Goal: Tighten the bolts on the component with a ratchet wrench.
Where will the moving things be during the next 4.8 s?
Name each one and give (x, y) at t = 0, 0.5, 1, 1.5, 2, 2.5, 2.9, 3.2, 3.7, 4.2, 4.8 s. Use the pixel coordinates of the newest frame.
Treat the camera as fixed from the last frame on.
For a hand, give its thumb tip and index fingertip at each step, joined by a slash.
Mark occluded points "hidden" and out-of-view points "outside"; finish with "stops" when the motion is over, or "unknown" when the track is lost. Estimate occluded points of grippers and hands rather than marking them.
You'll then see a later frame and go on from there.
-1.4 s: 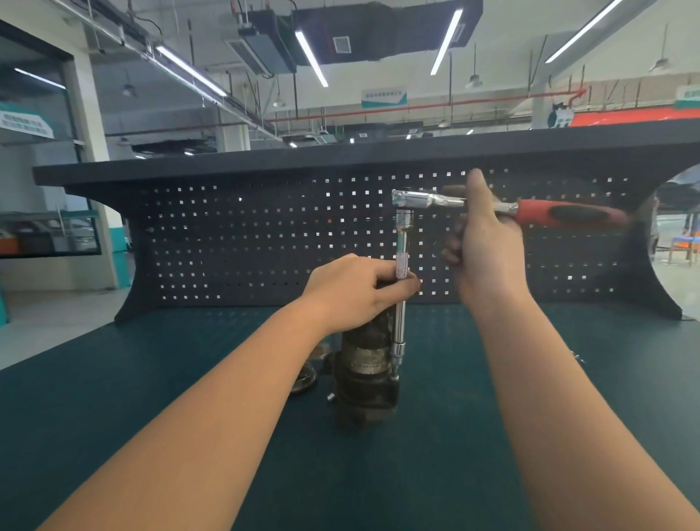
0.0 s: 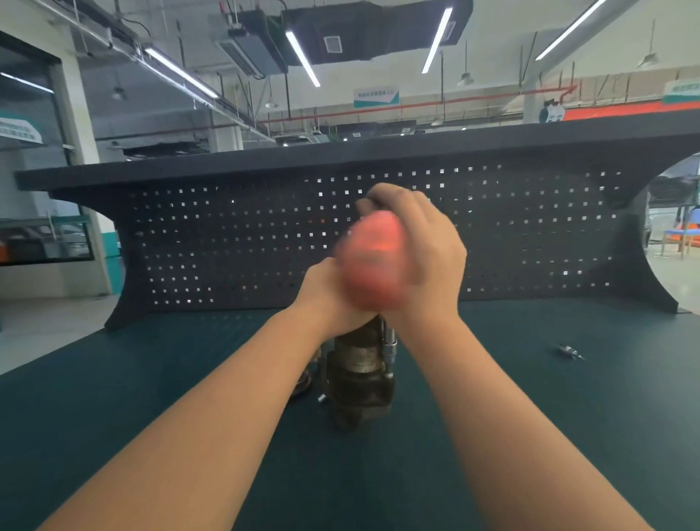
red-handled ratchet wrench: (375, 246) (381, 220) (486, 204) (409, 229) (482, 229) (488, 196) (430, 210) (479, 206) (453, 201) (504, 191) (559, 173)
chrome extension bar: (390, 332) (396, 326) (381, 278) (393, 294) (406, 313) (380, 275) (383, 317) (386, 277) (391, 309) (392, 274) (443, 226)
small chrome socket: (390, 353) (394, 351) (382, 352) (393, 353) (407, 355) (381, 348) (382, 347) (382, 349) (386, 346) (383, 347) (403, 307)
left hand: (381, 278)/(374, 287) (390, 279)/(386, 295) (410, 268)/(390, 289) (372, 278)/(370, 281) (404, 282)/(382, 301) (410, 265)/(385, 298) (375, 278)/(360, 300) (401, 264)/(387, 286) (391, 275)/(409, 296) (406, 269)/(400, 275) (411, 273)/(405, 255)
right hand: (375, 205)/(369, 193) (400, 216)/(369, 188) (429, 186)/(422, 191) (376, 216)/(362, 172) (420, 198)/(409, 177) (412, 182)/(409, 164) (385, 191)/(378, 167) (435, 186)/(438, 180) (407, 196)/(396, 180) (435, 176)/(440, 162) (534, 136)/(508, 150)

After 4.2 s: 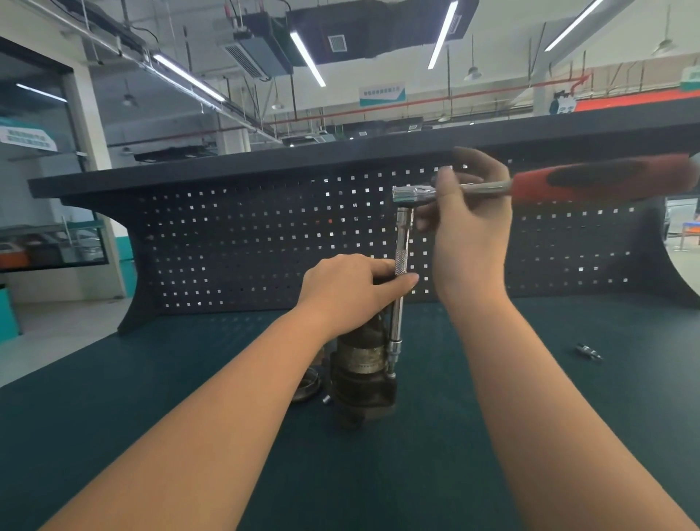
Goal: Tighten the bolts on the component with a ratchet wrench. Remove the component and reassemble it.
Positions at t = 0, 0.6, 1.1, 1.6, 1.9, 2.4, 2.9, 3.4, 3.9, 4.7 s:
red-handled ratchet wrench: (520, 187) (578, 167) (655, 286) (684, 394) (664, 401) stops
chrome extension bar: (401, 276) (454, 224) (551, 314) (558, 376) (556, 374) (552, 370) stops
small chrome socket: (394, 353) (414, 310) (542, 338) (538, 350) (533, 346) (521, 337) stops
black and silver compressor assembly: (362, 353) (362, 348) (363, 353) (347, 351) (345, 352) (389, 368) (388, 367) (389, 360) (388, 351) (402, 350)
round gray metal end cap: (306, 384) (306, 384) (306, 384) (306, 384) (306, 384) (306, 384) (306, 384) (306, 384) (303, 380) (293, 330)
left hand: (415, 270)/(409, 276) (421, 274)/(415, 255) (399, 294)/(392, 267) (380, 306)/(383, 279) (367, 323)/(383, 292) (391, 411)/(418, 307) (406, 455)/(352, 330) (357, 305)/(375, 322) (319, 397)/(305, 360) (304, 323)/(302, 306)
right hand: (444, 173)/(450, 158) (549, 128)/(521, 144) (604, 279)/(610, 280) (629, 378)/(622, 382) (476, 306)/(476, 328) (429, 333)/(417, 320) (466, 331)/(439, 324) (397, 340)/(441, 279) (406, 339)/(434, 297) (406, 340)/(435, 295)

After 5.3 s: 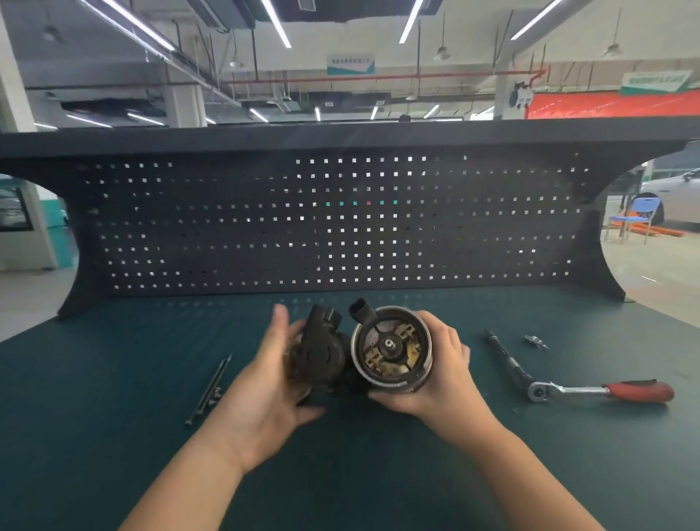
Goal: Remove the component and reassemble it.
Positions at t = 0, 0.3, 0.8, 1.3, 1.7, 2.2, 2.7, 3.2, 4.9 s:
red-handled ratchet wrench: (599, 391) (599, 391) (599, 391) (606, 390) (545, 320) (540, 395) (525, 407) (501, 422) (524, 389)
chrome extension bar: (513, 363) (513, 363) (513, 363) (512, 362) (494, 312) (441, 375) (367, 317) (452, 376) (516, 352)
small chrome socket: (491, 336) (491, 336) (491, 336) (493, 337) (458, 309) (376, 422) hidden hidden (361, 387)
black and silver compressor assembly: (359, 350) (358, 381) (364, 392) (380, 390) (388, 384) stops
round gray metal end cap: (277, 366) (281, 386) stops
left hand: (283, 308)/(330, 317) (346, 364)/(339, 341) (328, 390)/(315, 360) (328, 377)/(319, 346) (362, 358)/(374, 335) (415, 415)/(407, 412) (345, 362)/(342, 400) (415, 422)/(427, 438) (369, 391)/(366, 379)
right hand: (367, 402)/(394, 317) (374, 418)/(383, 338) (398, 439)/(383, 355) (523, 382)/(543, 400) (552, 305)/(527, 334) (516, 317)/(495, 351) (536, 290)/(472, 309) (494, 308)/(467, 342) (546, 350)/(542, 341)

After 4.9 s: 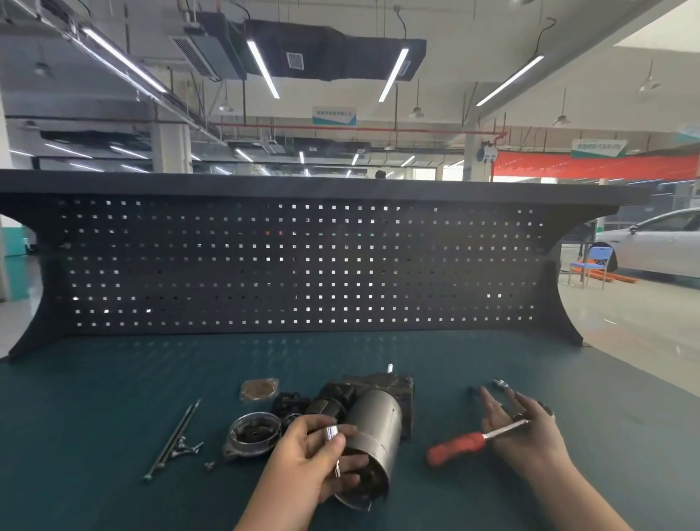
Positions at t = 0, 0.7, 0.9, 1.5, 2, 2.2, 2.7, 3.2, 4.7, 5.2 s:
red-handled ratchet wrench: (490, 435) (438, 497) (425, 508) (435, 526) outside (493, 483) (475, 466) (455, 448) stops
chrome extension bar: (481, 396) (484, 410) stops
small chrome socket: (331, 435) (359, 439) (354, 432) (360, 444) (369, 444) hidden hidden hidden hidden hidden
black and silver compressor assembly: (361, 422) (361, 422) (361, 422) (361, 422) (361, 422) (361, 422) (337, 444) (336, 447) (332, 388) (358, 385)
round gray metal end cap: (254, 434) (254, 434) (254, 434) (254, 434) (254, 434) (254, 434) (254, 434) (254, 434) (259, 429) (302, 280)
left hand: (340, 438)/(337, 426) (362, 454)/(371, 431) (353, 442)/(367, 425) (355, 452)/(370, 433) (359, 444)/(364, 417) (274, 406)/(282, 392) (318, 429)/(303, 411) (324, 429)/(317, 428) (274, 454)/(268, 407) (297, 250)/(311, 257)
right hand: (509, 395)/(506, 386) (402, 390)/(392, 412) (389, 408)/(390, 418) (380, 436)/(390, 431) (378, 416)/(373, 440) (441, 402)/(443, 396) (420, 419)/(424, 403) (383, 494)/(371, 403) (340, 383)/(355, 349) (359, 396)/(373, 349)

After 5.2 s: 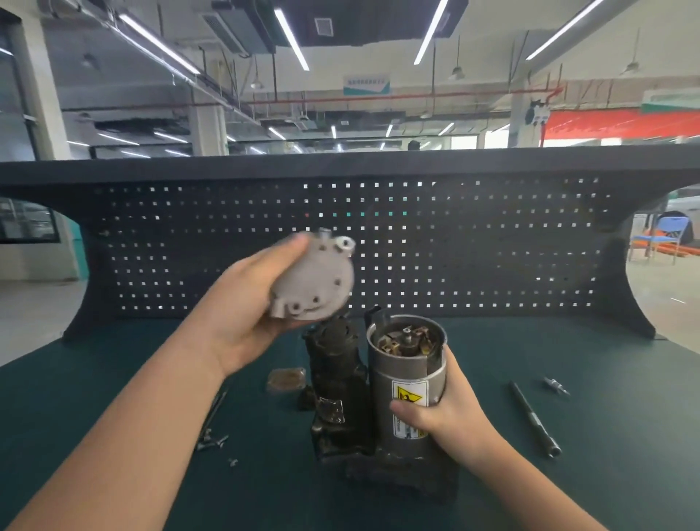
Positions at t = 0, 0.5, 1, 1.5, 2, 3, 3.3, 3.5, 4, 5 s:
black and silver compressor assembly: (380, 405) (399, 413) (399, 406) (385, 409) (371, 416) (381, 413) (386, 414) (388, 414) (397, 417) (394, 419)
round gray metal end cap: (314, 278) (409, 308) (408, 313) (403, 315) (408, 311) (408, 320) (404, 324) (405, 322) (404, 325) (411, 329)
left hand: (307, 243)/(327, 248) (423, 264)/(402, 282) (395, 269)/(388, 271) (419, 367)/(396, 313) (404, 372)/(384, 300) (407, 365)/(388, 309) (407, 357)/(403, 319) (401, 346)/(395, 309) (403, 360)/(386, 312) (400, 325)/(384, 305)
right hand: (384, 406)/(402, 350) (386, 407)/(403, 354) (386, 407)/(401, 350) (423, 304)/(461, 267) (373, 303)/(399, 295) (442, 310)/(417, 282) (424, 296)/(407, 290) (426, 292)/(407, 288) (419, 287)/(399, 286) (406, 317)/(397, 304)

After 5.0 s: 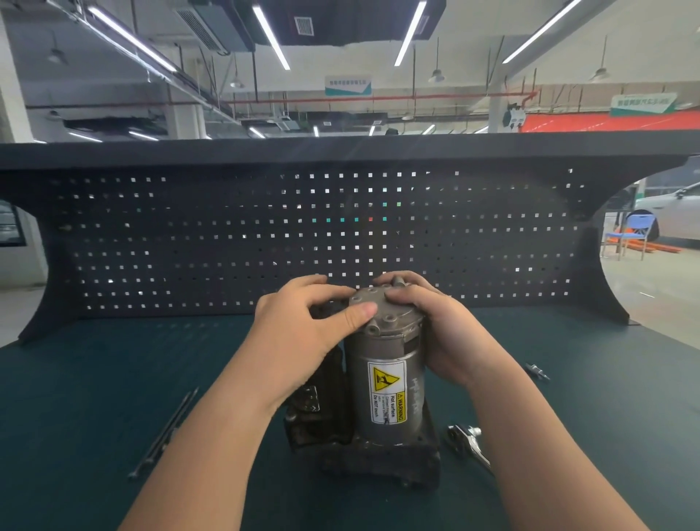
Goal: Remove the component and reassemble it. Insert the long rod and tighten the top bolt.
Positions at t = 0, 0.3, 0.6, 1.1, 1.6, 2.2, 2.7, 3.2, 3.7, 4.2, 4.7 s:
long steel rod bolt: (161, 435) (161, 435) (161, 435) (157, 432) (160, 430) (206, 217) (249, 282) (249, 276) (281, 249) (307, 235) (337, 269)
left hand: (374, 302)/(359, 285) (371, 298)/(361, 284) (175, 293)/(191, 296) (170, 442)/(149, 457) (143, 461)/(144, 454) (108, 179)/(122, 216) (206, 203)/(212, 239) (202, 192)/(213, 229) (272, 202)/(249, 140) (320, 223)/(260, 112) (348, 269)/(359, 243)

